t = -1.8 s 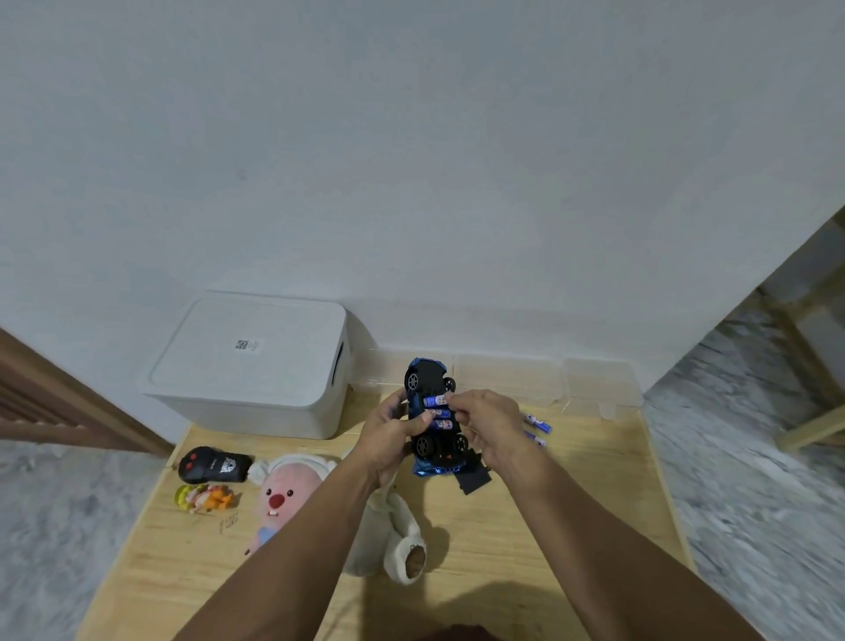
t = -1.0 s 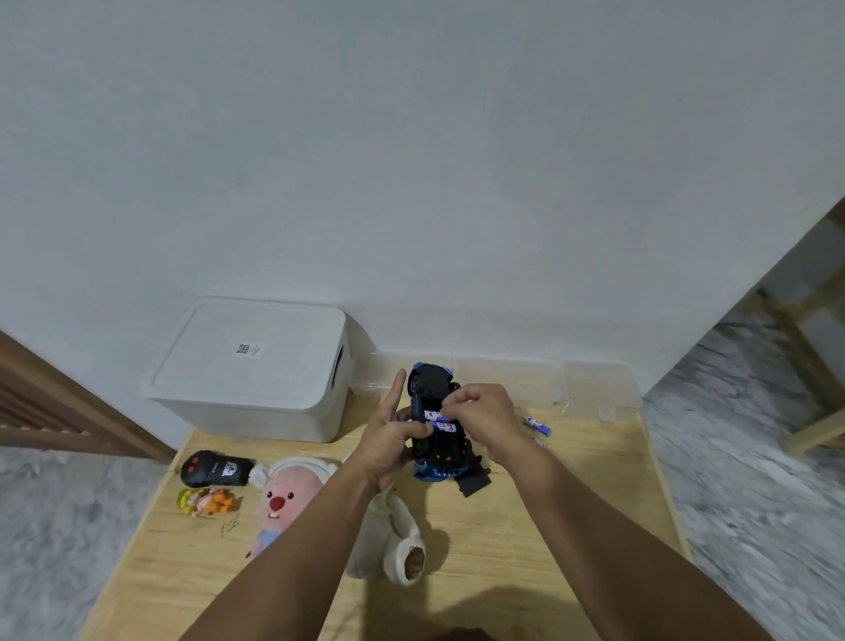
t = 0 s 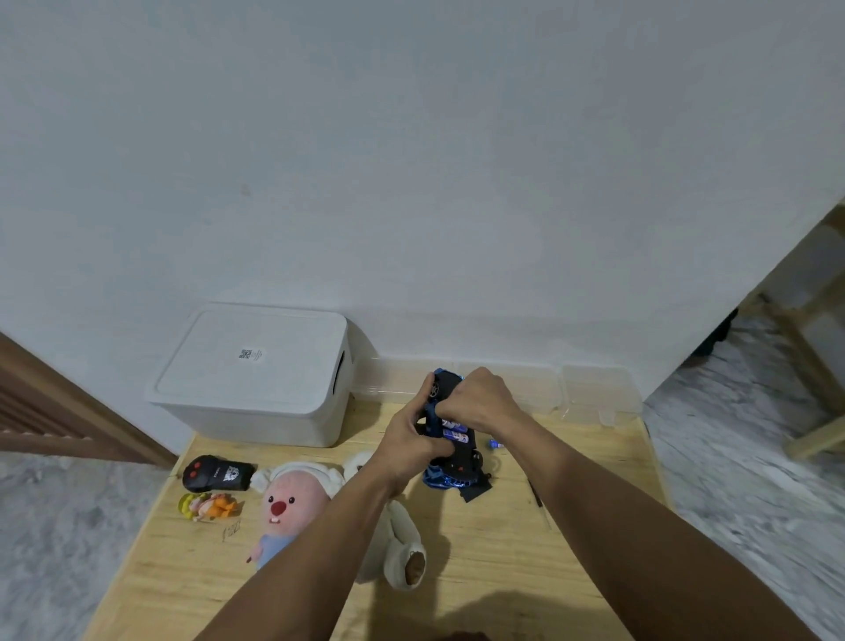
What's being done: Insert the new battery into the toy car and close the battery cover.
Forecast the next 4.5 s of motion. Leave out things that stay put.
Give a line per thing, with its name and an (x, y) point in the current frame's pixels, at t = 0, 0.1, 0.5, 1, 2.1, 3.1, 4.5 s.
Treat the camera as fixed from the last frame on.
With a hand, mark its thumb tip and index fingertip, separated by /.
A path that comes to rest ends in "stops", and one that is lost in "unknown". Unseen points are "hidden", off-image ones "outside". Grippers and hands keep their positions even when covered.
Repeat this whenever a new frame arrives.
blue toy car: (452, 434) (448, 432) (446, 431) (435, 420) (439, 418) (438, 413) (441, 448)
bunch of blue and white batteries: (454, 431) (451, 430) (450, 415) (484, 407) (489, 426) (491, 405) hidden
left hand: (448, 454)/(434, 377) (441, 451)/(431, 378) (429, 440)/(429, 378) (415, 433)/(421, 373) (427, 434)/(416, 370) (414, 415)/(437, 399) (460, 450)/(432, 419)
right hand: (440, 415)/(455, 407) (441, 414)/(455, 413) (437, 414)/(433, 412) (466, 388)/(461, 393) (462, 411)/(460, 412) (478, 392)/(461, 382) (477, 476)/(497, 477)

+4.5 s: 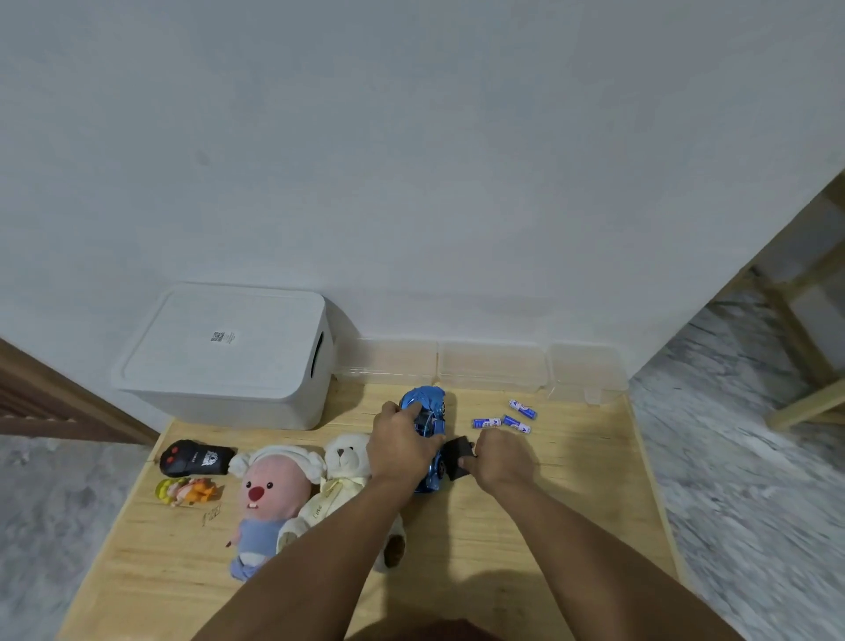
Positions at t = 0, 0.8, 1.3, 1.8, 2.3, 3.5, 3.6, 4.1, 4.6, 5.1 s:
bunch of blue and white batteries: hidden hidden hidden (612, 411) (603, 384) (575, 368) stops
left hand: (443, 432)/(415, 401) (452, 438)/(422, 417) (544, 419)/(531, 390) (596, 403)/(575, 373) (596, 392)/(575, 350) (567, 433)/(565, 375) (567, 435)/(566, 374) (564, 436)/(563, 375) (474, 401)/(469, 383) (454, 444)/(415, 414)
right hand: (461, 458)/(481, 458) (491, 429)/(494, 433) (585, 417)/(584, 417) (606, 391)/(603, 391) (622, 366)/(611, 369) (599, 392)/(605, 375) (595, 400)/(605, 376) (590, 414)/(602, 386) (539, 404)/(527, 400) (525, 418)/(514, 413)

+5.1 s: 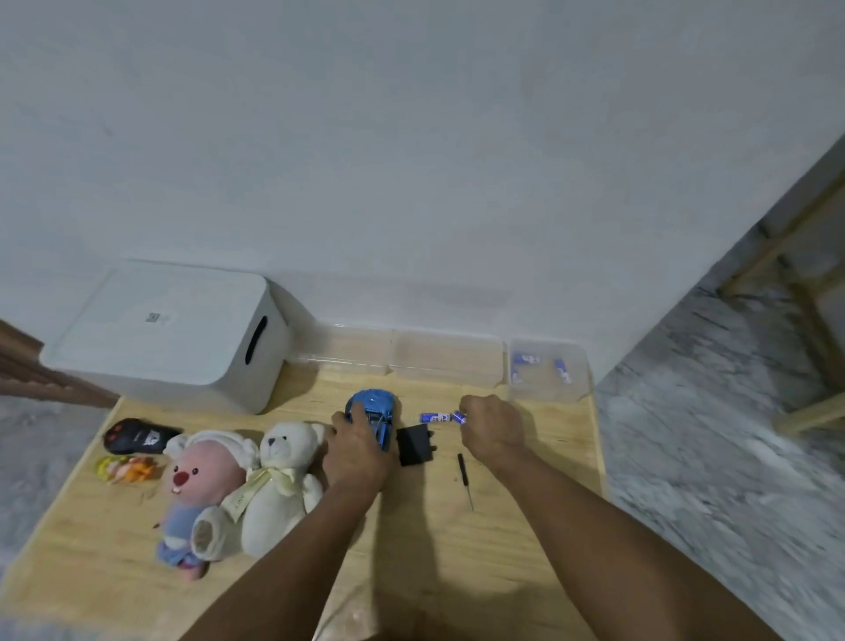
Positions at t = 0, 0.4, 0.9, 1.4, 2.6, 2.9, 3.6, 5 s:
blue toy car: (372, 418) (368, 402) (362, 382) (383, 374) (395, 367) (403, 367) (405, 369) (373, 403)
blue and white AA battery: (468, 402) (462, 398) (412, 358) (396, 338) (403, 341) (400, 345) (400, 348) (375, 385)
left hand: (394, 439)/(358, 404) (386, 414)/(357, 380) (360, 367)/(384, 361) (365, 347)/(382, 326) (368, 338)/(380, 307) (375, 343)/(385, 310) (379, 345)/(385, 310) (358, 381)/(352, 364)
right hand: (474, 415)/(465, 408) (467, 404)/(465, 398) (421, 349)/(432, 344) (400, 336)/(407, 326) (414, 333)/(424, 333) (413, 341)/(421, 350) (411, 348)/(425, 344) (446, 418)/(441, 413)

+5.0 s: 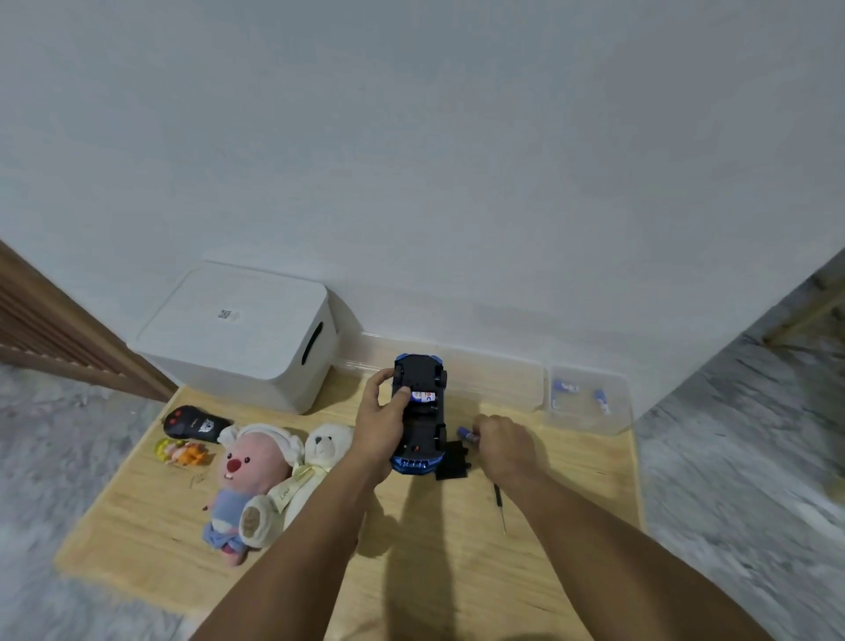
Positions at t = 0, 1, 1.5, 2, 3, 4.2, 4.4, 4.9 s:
blue toy car: (419, 414) (428, 396) (427, 399) (423, 385) (435, 395) (427, 404) (425, 400) (424, 391)
blue and white AA battery: (422, 397) hidden hidden (427, 366) (437, 378) (427, 388) (426, 383) (423, 374)
blue and white AA battery: (467, 435) (423, 373) (411, 375) (421, 376) (435, 389) (425, 397) (421, 392) (418, 383)
blue and white AA battery: hidden hidden hidden hidden hidden (462, 386) (449, 388) (440, 387)
left hand: (408, 391)/(403, 374) (411, 372)/(420, 342) (413, 376)/(421, 344) (416, 367)/(413, 335) (424, 380)/(425, 347) (406, 400)/(412, 359) (407, 395)/(414, 351) (410, 381)/(416, 339)
right hand: (485, 437)/(480, 432) (425, 370)/(419, 364) (417, 380)/(415, 372) (436, 373)/(443, 359) (472, 371)/(480, 380) (457, 392)/(468, 377) (458, 386)/(454, 379) (449, 386)/(457, 383)

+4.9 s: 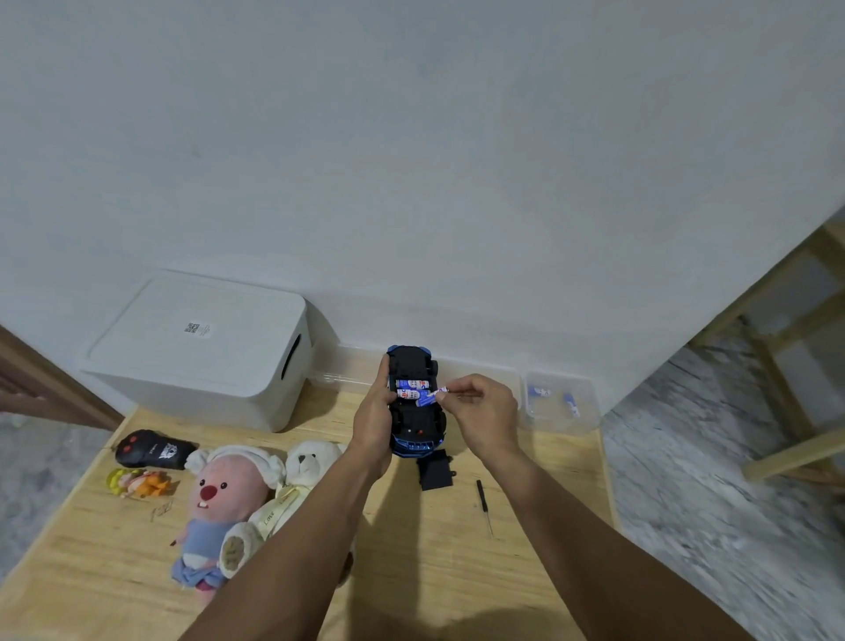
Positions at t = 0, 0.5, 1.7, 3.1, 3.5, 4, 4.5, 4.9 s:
blue toy car: (415, 402) (413, 399) (398, 424) (411, 428) (413, 424) stops
black battery cover: (436, 470) (436, 470) (436, 470) (419, 398) (438, 374) (439, 388) (420, 407) (419, 409)
blue and white AA battery: (413, 385) (411, 383) (400, 408) (404, 411) (415, 407) (413, 402) hidden hidden
blue and white AA battery: (411, 394) (411, 391) (401, 417) (411, 420) (416, 417) (414, 413) hidden hidden
blue and white AA battery: (432, 397) (418, 400) (401, 427) (413, 431) (414, 427) (415, 422) hidden hidden
left hand: (400, 391)/(406, 349) (410, 400)/(396, 354) (389, 409)/(376, 379) (395, 413)/(404, 382) (392, 409)/(403, 377) (395, 407)/(397, 373) (394, 392)/(405, 370) (394, 395)/(407, 370)
right hand: (438, 395)/(445, 392) (429, 399)/(430, 397) (442, 425)/(438, 430) (433, 392)/(423, 376) (446, 359)/(449, 356) (449, 374)/(439, 363) (420, 394)/(416, 383) (419, 389)/(411, 383)

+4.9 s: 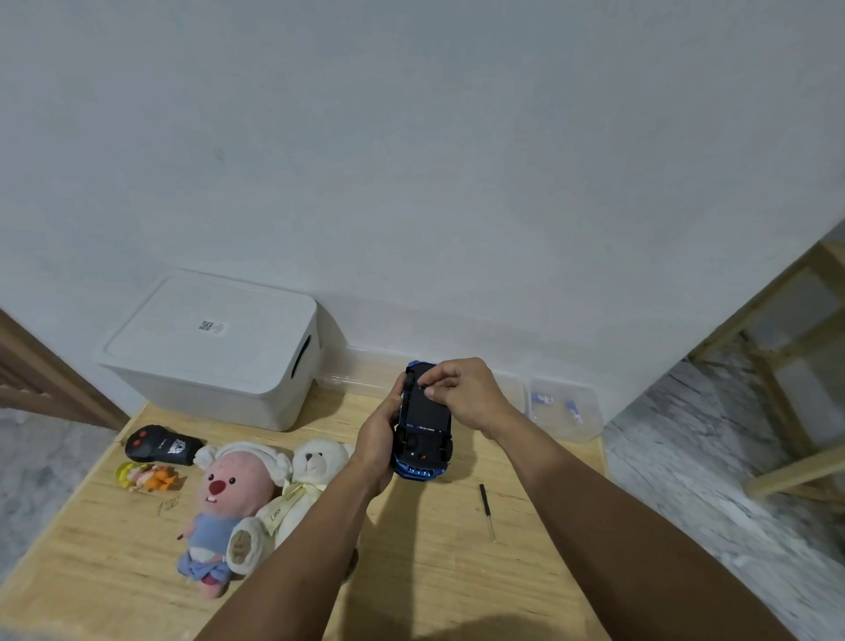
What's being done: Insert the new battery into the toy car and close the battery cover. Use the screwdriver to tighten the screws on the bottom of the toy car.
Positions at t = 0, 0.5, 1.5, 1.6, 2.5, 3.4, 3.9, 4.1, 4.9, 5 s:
blue toy car: (422, 420) (422, 421) (417, 418) (416, 423) (420, 452) (431, 460) (438, 460) (445, 461) (448, 454) (448, 453)
black battery cover: (426, 410) (426, 410) (418, 414) (418, 417) (423, 449) (435, 456) (442, 455) (449, 457) (452, 450) (452, 449)
small black screwdriver: (486, 505) (486, 505) (486, 505) (486, 505) (493, 497) (489, 500) (496, 440) (487, 432) stops
left hand: (402, 396)/(414, 372) (400, 395)/(413, 372) (401, 397)/(398, 369) (408, 407)/(397, 376) (417, 440)/(403, 408) (429, 446)/(416, 415) (435, 445)/(426, 411) (442, 445)/(434, 412) (446, 438)/(440, 404) (444, 436)/(439, 404)
right hand: (427, 391)/(418, 385) (425, 391)/(417, 385) (440, 399)/(423, 388) (450, 404)/(429, 397) (486, 488)/(483, 480) (484, 501)/(476, 506) (478, 438)/(476, 444) (469, 429)/(466, 432) (465, 423)/(463, 428) (465, 424)/(460, 426)

